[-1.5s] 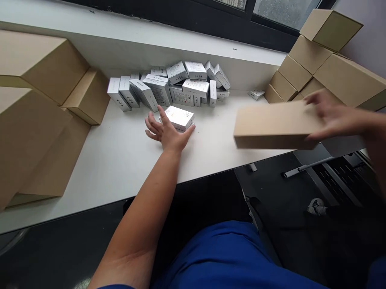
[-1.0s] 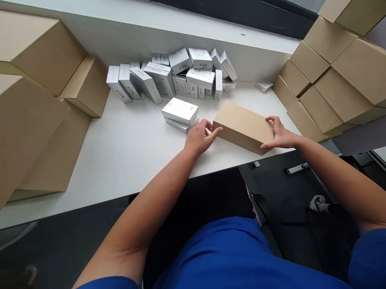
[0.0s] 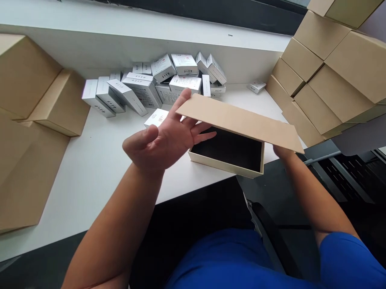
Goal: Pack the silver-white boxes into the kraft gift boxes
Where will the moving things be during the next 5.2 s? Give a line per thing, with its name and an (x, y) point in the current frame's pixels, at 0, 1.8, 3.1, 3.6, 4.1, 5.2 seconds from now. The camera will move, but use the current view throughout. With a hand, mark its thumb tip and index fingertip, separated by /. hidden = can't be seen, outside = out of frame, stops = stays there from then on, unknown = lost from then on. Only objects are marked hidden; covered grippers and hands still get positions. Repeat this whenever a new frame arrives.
kraft gift box: (232, 140) (226, 152) stops
silver-white box: (157, 119) (152, 121) (168, 119) (171, 129) (168, 125) (172, 130)
silver-white box: (256, 88) (261, 81) hidden hidden hidden hidden
silver-white box: (217, 69) (217, 69) hidden (216, 68) (224, 54) (190, 111)
left hand: (163, 119)/(198, 92) (169, 132)/(152, 117) (163, 119)/(163, 127) (162, 125)/(164, 131) (160, 123)/(162, 128) (173, 137)/(187, 124)
right hand: (263, 138)/(263, 131) (265, 80)/(260, 81) unknown

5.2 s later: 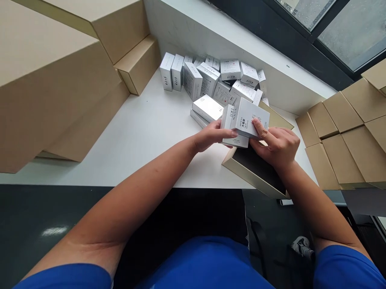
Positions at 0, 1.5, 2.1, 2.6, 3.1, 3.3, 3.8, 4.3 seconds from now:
silver-white box: (232, 128) (212, 105) (210, 111) (215, 117) (230, 126) (252, 138) (254, 162) (254, 166)
silver-white box: (252, 119) (220, 125) (228, 129) (229, 116) (247, 126) (265, 137) (262, 165) (266, 173)
left hand: (238, 136)/(242, 127) (214, 87)/(229, 104) (205, 85)/(224, 98) (214, 91)/(236, 103) (225, 97)/(237, 107) (207, 83)/(219, 98) (222, 131)/(212, 103) (213, 130)/(202, 107)
right hand: (251, 135)/(250, 120) (205, 162)/(217, 90) (218, 160)/(227, 94) (222, 147)/(220, 100) (237, 153)/(241, 105) (261, 158)/(261, 123) (270, 167)/(249, 151) (271, 187)/(250, 162)

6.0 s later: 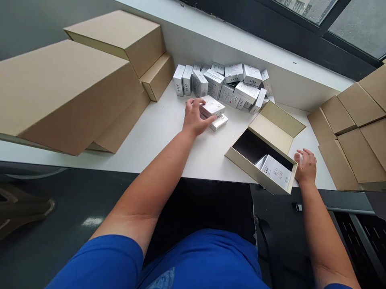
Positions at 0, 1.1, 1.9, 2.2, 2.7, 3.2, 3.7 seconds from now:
stack of two silver-white boxes: (213, 112) (220, 115) (259, 142) (265, 150) (259, 142) (257, 149) (255, 148)
left hand: (214, 120)/(206, 106) (219, 129)/(211, 113) (253, 159)/(248, 137) (259, 163)/(251, 142) (255, 157)/(251, 136) (254, 161)/(258, 145) (254, 156)/(253, 145)

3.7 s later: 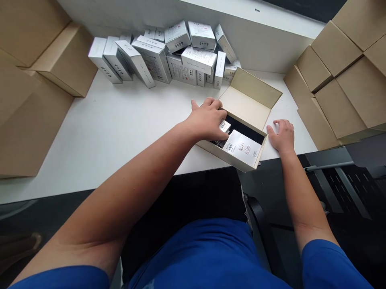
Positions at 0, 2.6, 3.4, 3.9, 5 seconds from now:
kraft gift box: (238, 136) (228, 140) (215, 139) (208, 138) hidden
stack of two silver-white boxes: (222, 128) (211, 135) hidden hidden hidden
left hand: (225, 138)/(221, 125) (218, 130)/(216, 119) (129, 161)/(128, 106) (185, 167)/(174, 147) unknown
right hand: (269, 127)/(272, 124) (267, 108)/(268, 110) (249, 214)/(255, 153) (252, 164)/(245, 121) (215, 143)/(195, 103)

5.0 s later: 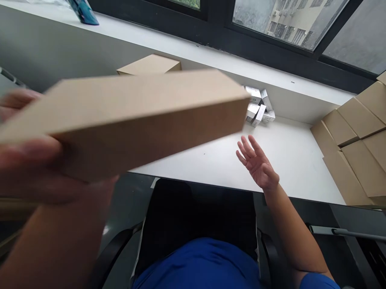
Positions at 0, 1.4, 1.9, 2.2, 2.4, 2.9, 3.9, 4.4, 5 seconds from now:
kraft gift box: (371, 140) (371, 140) (342, 163) (330, 172) (251, 168) (239, 169) (262, 184) (255, 194) (252, 194)
silver-white box: (252, 111) (252, 111) (252, 111) (252, 111) (252, 111) (252, 111) (252, 111) (250, 108) (261, 94)

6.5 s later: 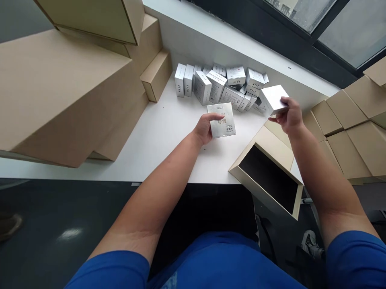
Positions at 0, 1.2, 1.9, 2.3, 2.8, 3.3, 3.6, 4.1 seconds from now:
silver-white box: (221, 120) (210, 119) (210, 122) (217, 124) (229, 138) (269, 180) (265, 179) (249, 168)
silver-white box: (274, 100) (222, 108) (221, 114) (227, 118) (239, 133) (280, 177) (274, 179) (254, 166)
left hand: (224, 117)/(229, 110) (211, 101)/(229, 103) (211, 97)/(227, 104) (211, 115)/(236, 119) (213, 143)/(242, 139) (219, 120)/(240, 136) (218, 120)/(239, 137) (222, 127)/(239, 140)
right hand: (279, 99)/(275, 104) (218, 131)/(233, 98) (219, 144)/(211, 94) (226, 147)/(217, 103) (238, 161)/(230, 117) (284, 194)/(271, 159) (280, 188)/(259, 166) (261, 169)/(240, 156)

